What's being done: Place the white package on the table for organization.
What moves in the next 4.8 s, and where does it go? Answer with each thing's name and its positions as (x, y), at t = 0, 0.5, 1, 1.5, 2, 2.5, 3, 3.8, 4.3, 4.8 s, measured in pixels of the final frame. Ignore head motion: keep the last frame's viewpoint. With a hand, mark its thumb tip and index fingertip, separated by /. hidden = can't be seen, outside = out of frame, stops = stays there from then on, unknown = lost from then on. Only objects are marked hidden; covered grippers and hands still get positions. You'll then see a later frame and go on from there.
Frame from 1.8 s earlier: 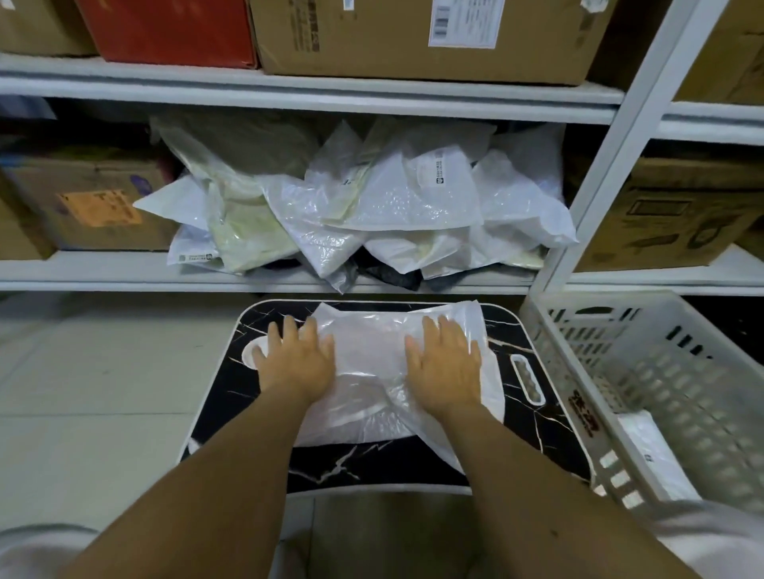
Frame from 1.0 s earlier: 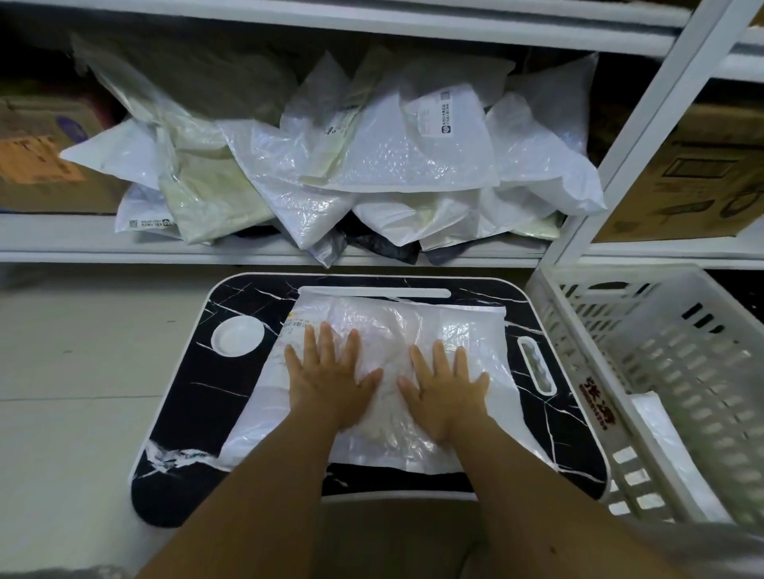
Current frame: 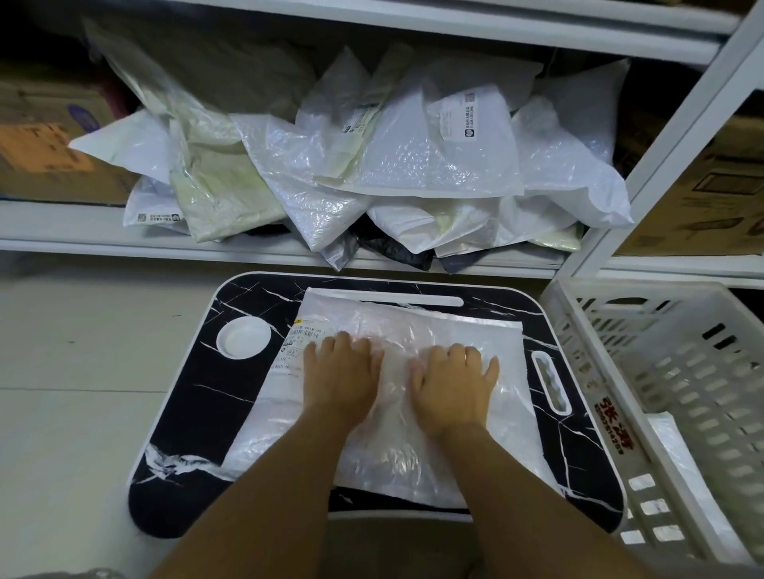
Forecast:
left hand: (378, 347)/(364, 338) (375, 349)/(367, 313) (374, 348)/(368, 315) (373, 351)/(366, 319) (375, 385)/(352, 343) (347, 410)/(330, 370) (349, 416)/(319, 380) (386, 390)/(361, 353) (368, 336)/(363, 305) (377, 349)/(339, 309)
right hand: (415, 353)/(428, 349) (377, 365)/(389, 327) (381, 361)/(388, 328) (388, 357)/(404, 330) (381, 389)/(404, 354) (356, 428)/(380, 380) (358, 425)/(380, 384) (411, 404)/(434, 373) (375, 349)/(388, 317) (385, 350)/(400, 322)

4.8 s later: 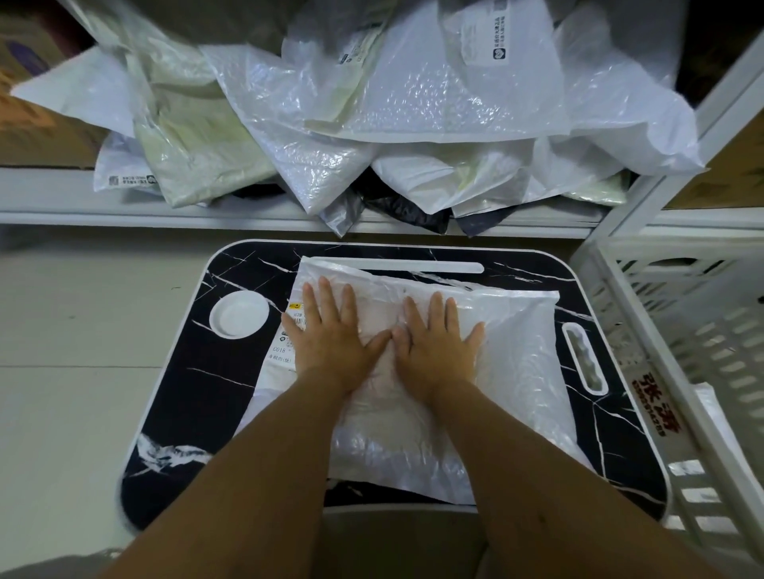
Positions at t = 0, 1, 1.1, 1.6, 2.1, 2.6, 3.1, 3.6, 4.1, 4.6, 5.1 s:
white bubble mailer with yellow-marked shipping label: (415, 376) (419, 399) (417, 398) (423, 398) (443, 407) (641, 414) outside outside (685, 403) (687, 397) (683, 393)
left hand: (387, 325)/(343, 280) (399, 418)/(363, 366) (389, 409)/(363, 361) (299, 394)/(244, 352) (303, 358)/(287, 326) (463, 357)/(442, 323) outside (734, 374)/(707, 370) (651, 364)/(625, 360) (639, 359)/(621, 347) (641, 365)/(631, 348)
right hand: (396, 325)/(413, 293) (409, 414)/(436, 368) (413, 408)/(434, 363) (536, 410)/(570, 388) (560, 388)/(560, 374) outside outside outside (702, 385)/(714, 367) (598, 383)/(627, 368) (630, 378)/(656, 369)

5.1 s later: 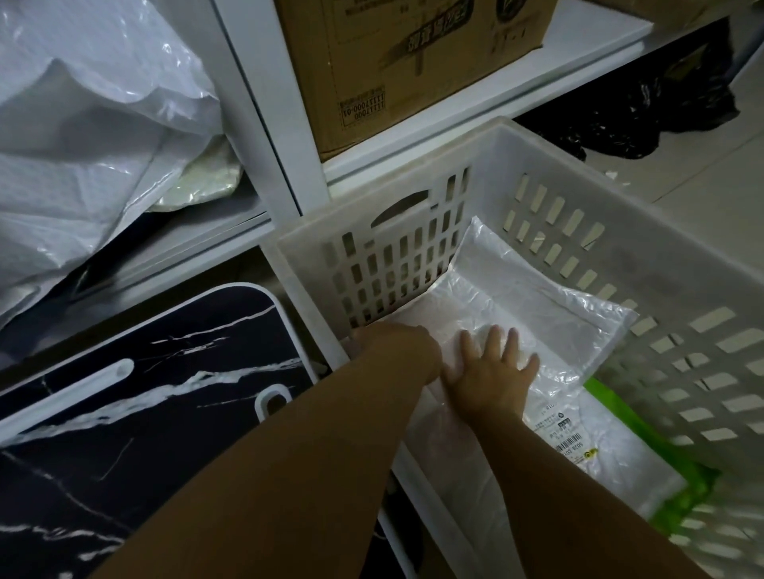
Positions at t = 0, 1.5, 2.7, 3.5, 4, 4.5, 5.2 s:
white bubble mailer with yellow-marked shipping label: (489, 352) (523, 319) stops
left hand: (418, 359)/(414, 331) outside unknown
right hand: (439, 358)/(466, 325) (139, 278)/(226, 325) unknown

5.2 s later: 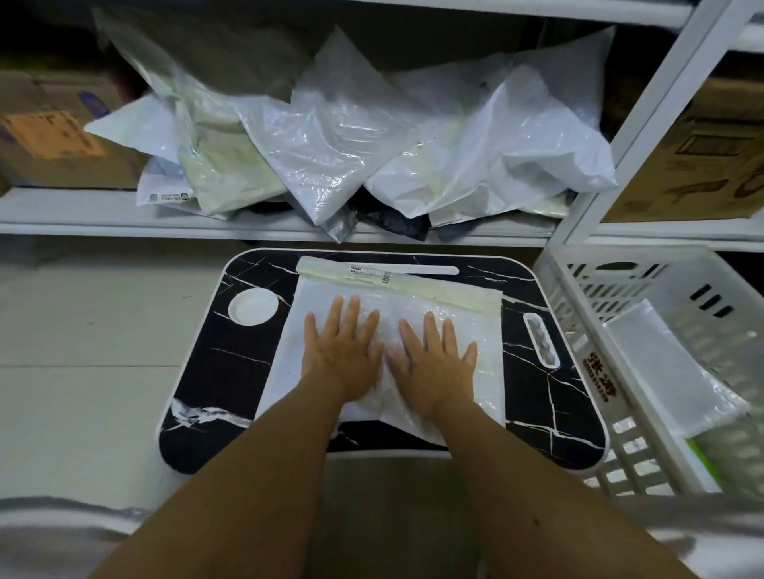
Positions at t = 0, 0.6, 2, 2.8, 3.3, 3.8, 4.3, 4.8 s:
left hand: (379, 338)/(375, 303) (390, 377)/(370, 325) (376, 343)/(356, 312) (380, 382)/(371, 338) (367, 363)/(360, 340) (382, 314)/(377, 280) (379, 323)/(360, 291) (385, 370)/(366, 331)
right hand: (391, 348)/(404, 316) (396, 359)/(405, 331) (393, 338)/(404, 308) (388, 365)/(396, 336) (388, 362)/(396, 350) (386, 317)/(398, 287) (391, 319)/(402, 293) (395, 361)/(409, 330)

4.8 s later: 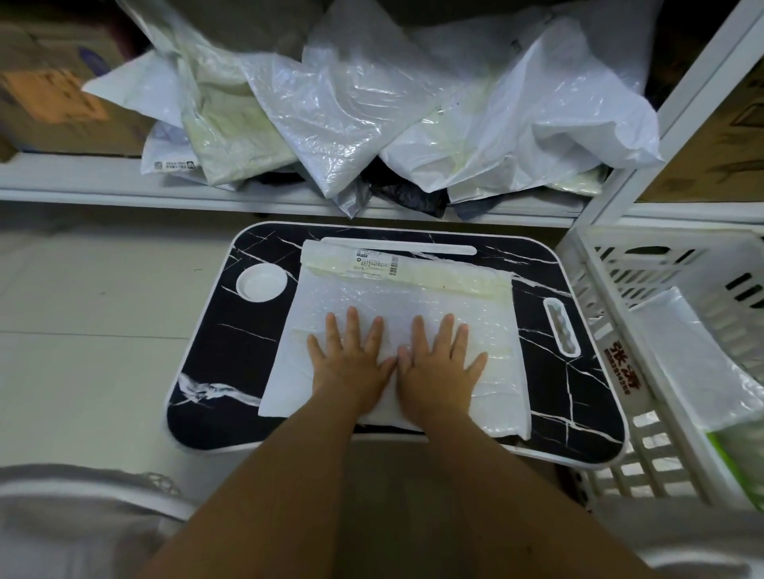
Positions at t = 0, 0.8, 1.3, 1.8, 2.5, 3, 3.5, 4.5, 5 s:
white mailer with yellowish tape strip: (400, 338) (397, 341) (285, 354) stops
small glossy white bubble mailer: (344, 98) (344, 98) (344, 98) (344, 89) (272, 124) (343, 242) (396, 329) (405, 336) (404, 336)
left hand: (395, 353)/(376, 312) (347, 361)/(331, 340) (301, 178)/(299, 186) (325, 138)/(325, 146) (168, 161)/(186, 136) unknown
right hand: (406, 344)/(422, 313) (395, 374)/(395, 340) (378, 166)/(381, 184) (361, 133)/(360, 148) (426, 118)/(415, 151) unknown

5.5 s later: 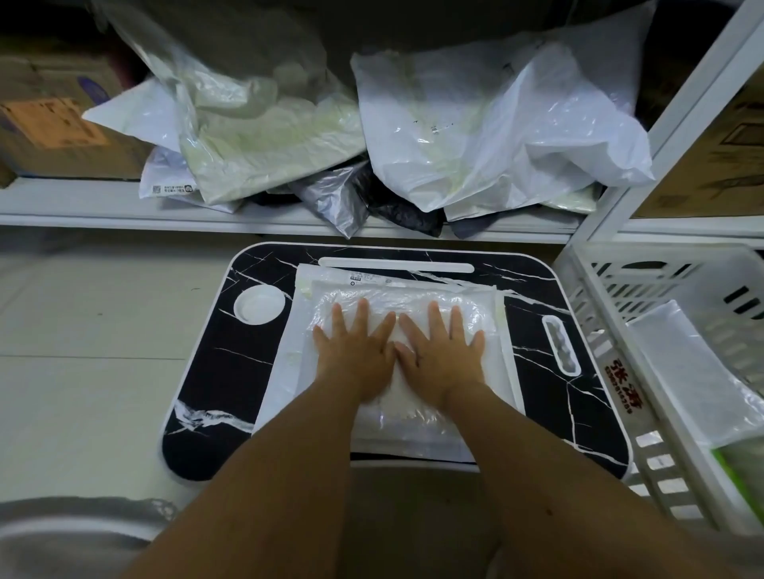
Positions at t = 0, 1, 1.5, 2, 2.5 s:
left hand: (394, 338)/(391, 305) (384, 329)/(361, 298) (380, 368)/(375, 320) (383, 380)/(354, 340) (375, 351)/(369, 315)
right hand: (397, 342)/(404, 311) (392, 326)/(400, 299) (385, 363)/(393, 328) (391, 383)/(422, 348) (381, 357)/(391, 321)

